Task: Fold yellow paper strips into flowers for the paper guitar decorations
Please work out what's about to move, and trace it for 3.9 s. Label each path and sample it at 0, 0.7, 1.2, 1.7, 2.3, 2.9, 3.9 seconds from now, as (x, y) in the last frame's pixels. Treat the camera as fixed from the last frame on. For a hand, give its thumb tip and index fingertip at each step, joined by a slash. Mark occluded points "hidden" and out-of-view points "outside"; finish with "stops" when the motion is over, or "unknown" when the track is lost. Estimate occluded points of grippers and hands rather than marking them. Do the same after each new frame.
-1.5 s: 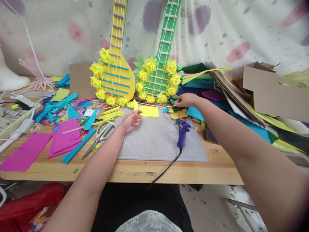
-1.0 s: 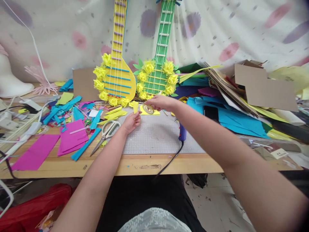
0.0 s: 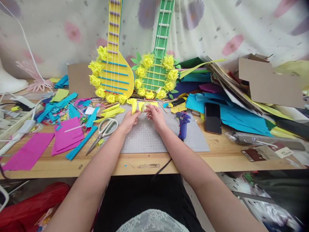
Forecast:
folded yellow paper strip bundle: (134, 106) (135, 107) (136, 107) (138, 113) (140, 113) (141, 114) (142, 117)
small spool of thin wire: (144, 108) (143, 115) hidden hidden hidden hidden hidden
left hand: (143, 112)/(139, 113) (143, 113)/(138, 115) (142, 113)/(139, 115) (140, 111)/(143, 114) (139, 104)/(147, 113) (144, 111)/(147, 112) (146, 110)/(143, 112)
right hand: (149, 104)/(148, 108) (143, 115)/(140, 109) (144, 112)/(142, 112) (146, 113)/(146, 115) (143, 113)/(143, 116) (143, 114)/(143, 116) (144, 112)/(145, 114)

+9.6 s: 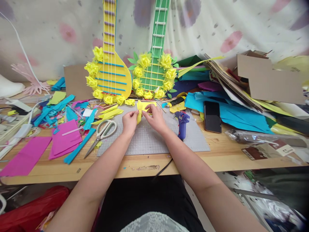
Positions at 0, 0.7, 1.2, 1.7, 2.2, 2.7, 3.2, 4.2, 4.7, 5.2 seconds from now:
folded yellow paper strip bundle: (140, 113) (140, 114) (139, 113) (141, 118) (140, 113) (141, 114) (141, 118) (138, 117) (133, 112) (127, 105)
small spool of thin wire: hidden hidden hidden hidden hidden hidden hidden hidden (137, 115) (131, 113)
left hand: (138, 110)/(140, 113) (140, 109)/(140, 112) (139, 111)/(139, 113) (145, 115)/(142, 114) (142, 116)/(141, 115) (143, 115)/(141, 115) (143, 115)/(142, 114) (141, 111)/(139, 113) (135, 109)/(133, 112) unknown
right hand: (143, 112)/(144, 110) (145, 111)/(145, 113) (142, 113)/(142, 115) (144, 113)/(144, 114) (143, 114)/(142, 114) (143, 113)/(142, 114) (145, 113)/(145, 114) (143, 112)/(142, 113) (140, 113)/(139, 113) (115, 128)/(113, 128)

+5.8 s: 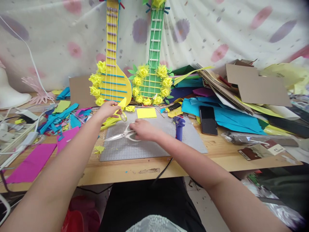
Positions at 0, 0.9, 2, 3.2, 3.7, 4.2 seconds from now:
folded yellow paper strip bundle: (122, 104) (130, 106) (128, 107) (126, 113) (128, 112) (133, 117)
small spool of thin wire: (123, 116) (130, 118) (129, 119) (136, 117) (137, 112) (176, 103)
white-handled scissors: (124, 135) (148, 111) (150, 119) (147, 127) stops
left hand: (123, 109)/(119, 108) (131, 109)/(127, 109) (130, 109)/(125, 109) (135, 115)/(129, 114) (135, 113)/(130, 114) (134, 114)/(133, 116)
right hand: (133, 136)/(131, 131) (147, 118)/(155, 112) (151, 121)/(155, 117) (135, 119)/(136, 111) (140, 115)/(139, 108) (151, 103)/(149, 99)

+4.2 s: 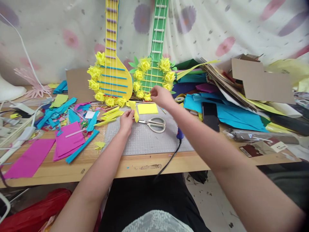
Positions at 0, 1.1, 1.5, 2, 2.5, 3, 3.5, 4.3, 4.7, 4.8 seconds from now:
folded yellow paper strip bundle: (135, 112) (140, 114) (151, 107) (160, 101) (154, 107) (147, 111) (141, 111) (141, 114) (140, 116) (141, 117)
white-handled scissors: (151, 124) (151, 124) (152, 124) (122, 102) (83, 116) (85, 121) stops
left hand: (135, 109)/(134, 111) (139, 113)/(138, 112) (147, 123)/(148, 120) (115, 109)/(115, 105) (81, 119)/(81, 121) (117, 112)/(114, 106) (140, 120)/(135, 109) (141, 122)/(139, 109) stops
right hand: (153, 98)/(151, 94) (141, 113)/(144, 108) (153, 107)/(156, 103) (159, 105)/(164, 103) (155, 108)/(160, 106) (148, 111)/(153, 109) (144, 115)/(143, 106) (145, 116)/(141, 111) (143, 118)/(141, 116) (143, 118)/(140, 116)

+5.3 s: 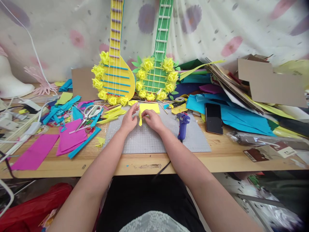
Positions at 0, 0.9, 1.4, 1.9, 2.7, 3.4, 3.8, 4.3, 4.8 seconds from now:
left hand: (136, 117)/(138, 103) (135, 117)/(138, 108) (139, 118)/(140, 111) (137, 117)/(138, 111) (137, 117)/(137, 110) (145, 122)/(140, 110) (145, 124)/(141, 110) (145, 125)/(141, 110) (140, 119)/(139, 114)

